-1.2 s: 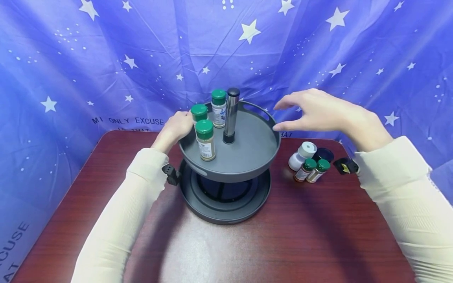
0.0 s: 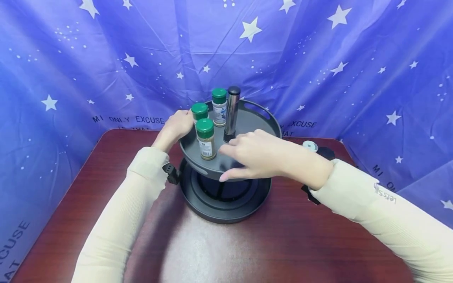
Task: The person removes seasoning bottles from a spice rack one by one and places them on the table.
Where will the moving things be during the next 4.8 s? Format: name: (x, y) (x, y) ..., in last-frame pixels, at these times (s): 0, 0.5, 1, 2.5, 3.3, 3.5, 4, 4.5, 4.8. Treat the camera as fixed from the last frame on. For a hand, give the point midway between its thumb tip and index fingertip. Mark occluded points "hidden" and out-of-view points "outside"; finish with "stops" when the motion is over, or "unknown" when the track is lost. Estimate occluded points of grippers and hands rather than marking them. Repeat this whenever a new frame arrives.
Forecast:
right hand: (230, 168) (220, 176) (223, 175) (274, 169) (209, 176) (200, 170) (204, 165) (221, 177) (234, 179)

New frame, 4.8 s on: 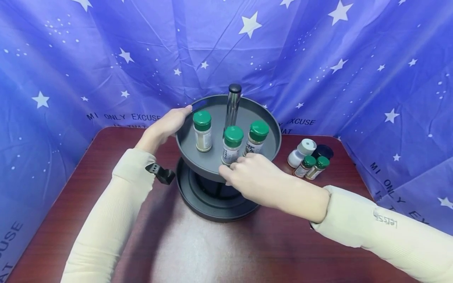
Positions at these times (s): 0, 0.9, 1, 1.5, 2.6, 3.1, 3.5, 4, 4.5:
right hand: (234, 179) (217, 178) (210, 174) (221, 178) (238, 174) (244, 154) (252, 134) (265, 116) (267, 118)

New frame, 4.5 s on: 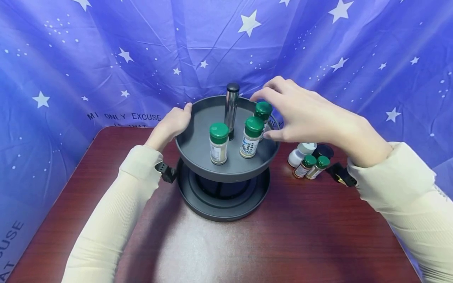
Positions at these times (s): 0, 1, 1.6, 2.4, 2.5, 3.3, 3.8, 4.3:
green-capped spice bottle with dark-patterned label: (262, 119) (261, 117) (263, 123) (277, 115) (280, 113) (291, 110) (300, 115) (297, 134)
right hand: (265, 117) (262, 123) (264, 126) (281, 111) (284, 111) (294, 104) (303, 108) (300, 131)

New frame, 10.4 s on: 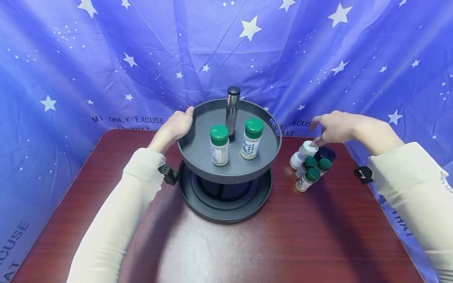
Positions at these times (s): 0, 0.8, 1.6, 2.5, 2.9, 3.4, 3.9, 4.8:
green-capped spice bottle with blue and white label: (251, 139) (251, 139) (251, 139) (251, 139) (249, 142) (249, 143) (251, 143) (267, 124)
right hand: (317, 138) (305, 119) (283, 120) (254, 134) (248, 142) (251, 145) (253, 144) (271, 124)

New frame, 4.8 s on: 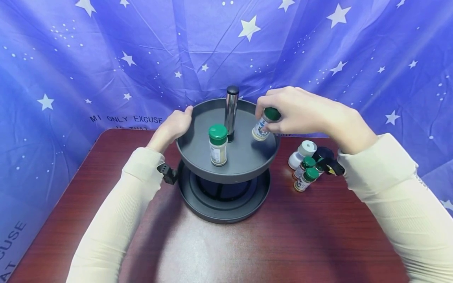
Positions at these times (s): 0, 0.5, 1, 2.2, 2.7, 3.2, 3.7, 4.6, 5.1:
green-capped spice bottle with blue and white label: (265, 124) (276, 116) (287, 111) (324, 112) (330, 120) (339, 132) (336, 145) (332, 166) (328, 167)
right hand: (270, 124) (280, 116) (292, 109) (325, 111) (336, 120) (347, 129) unknown

